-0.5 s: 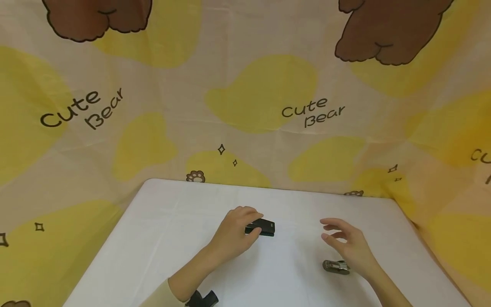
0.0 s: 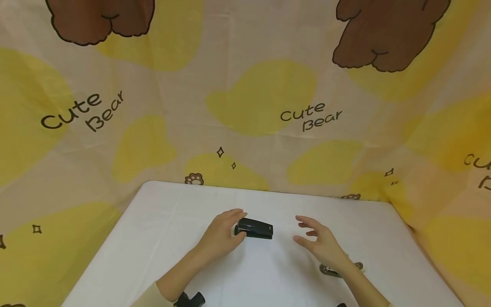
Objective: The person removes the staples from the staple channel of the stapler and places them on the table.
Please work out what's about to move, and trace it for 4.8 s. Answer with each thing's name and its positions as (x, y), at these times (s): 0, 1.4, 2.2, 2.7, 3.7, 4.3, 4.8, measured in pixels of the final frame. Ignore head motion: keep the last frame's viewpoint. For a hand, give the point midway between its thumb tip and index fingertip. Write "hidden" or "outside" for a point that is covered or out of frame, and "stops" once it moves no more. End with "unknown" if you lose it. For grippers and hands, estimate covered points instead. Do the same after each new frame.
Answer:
black stapler: (254, 229) (255, 227) (255, 230) (256, 235) (256, 245) (256, 253) (256, 259)
left hand: (242, 225) (239, 224) (240, 227) (240, 232) (240, 242) (240, 252) (240, 258)
right hand: (291, 227) (265, 230) (267, 235) (267, 240) (268, 252) (269, 260) (270, 266)

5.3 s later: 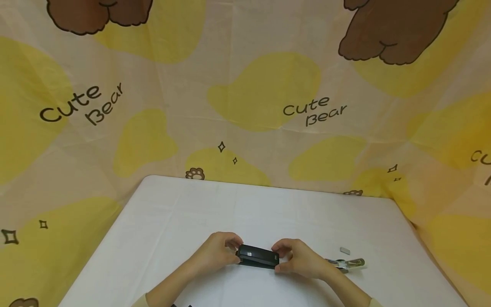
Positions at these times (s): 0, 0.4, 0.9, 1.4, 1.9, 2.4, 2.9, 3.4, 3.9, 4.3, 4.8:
right hand: (270, 262) (262, 257) (250, 255) (244, 255) (243, 255) (244, 253) (246, 252) (248, 250) (252, 249) (257, 249) (264, 248)

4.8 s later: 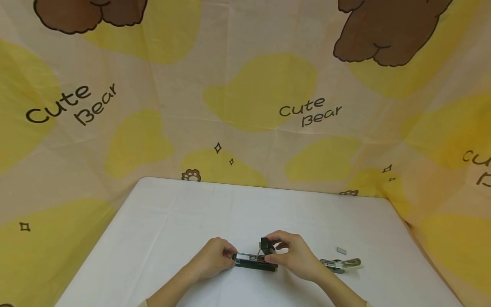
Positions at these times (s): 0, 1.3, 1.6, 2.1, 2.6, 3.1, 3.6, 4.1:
right hand: (261, 251) (276, 252) (281, 254) (289, 256) (295, 258) (297, 261) (298, 263) (296, 256)

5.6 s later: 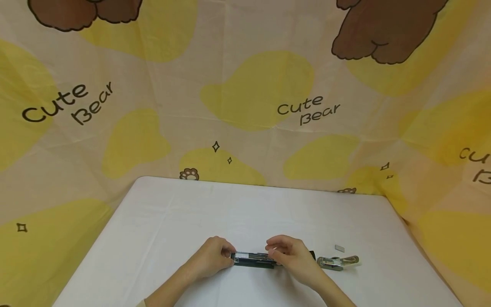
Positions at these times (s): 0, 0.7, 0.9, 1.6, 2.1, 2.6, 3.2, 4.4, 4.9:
black stapler: (255, 260) (253, 260) (251, 259) (251, 259) (249, 259) (285, 258) (286, 258) (256, 260) (256, 260)
long silver strip of staples: (242, 255) (242, 255) (242, 255) (242, 255) (242, 255) (240, 255) (240, 255) (260, 251) (274, 253)
right hand: (264, 248) (249, 258) (247, 260) (244, 262) (244, 260) (240, 257) (239, 257) (262, 254) (277, 255)

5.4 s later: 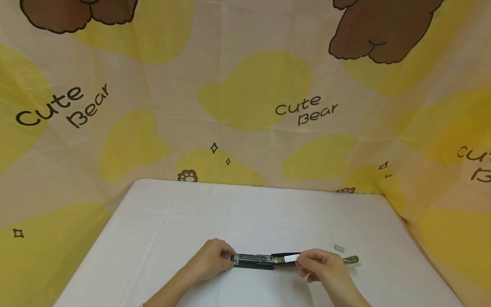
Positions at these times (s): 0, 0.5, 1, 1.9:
long silver strip of staples: (292, 258) (311, 264) (326, 273) (330, 282)
right hand: (294, 261) (315, 265) (330, 272) (333, 284)

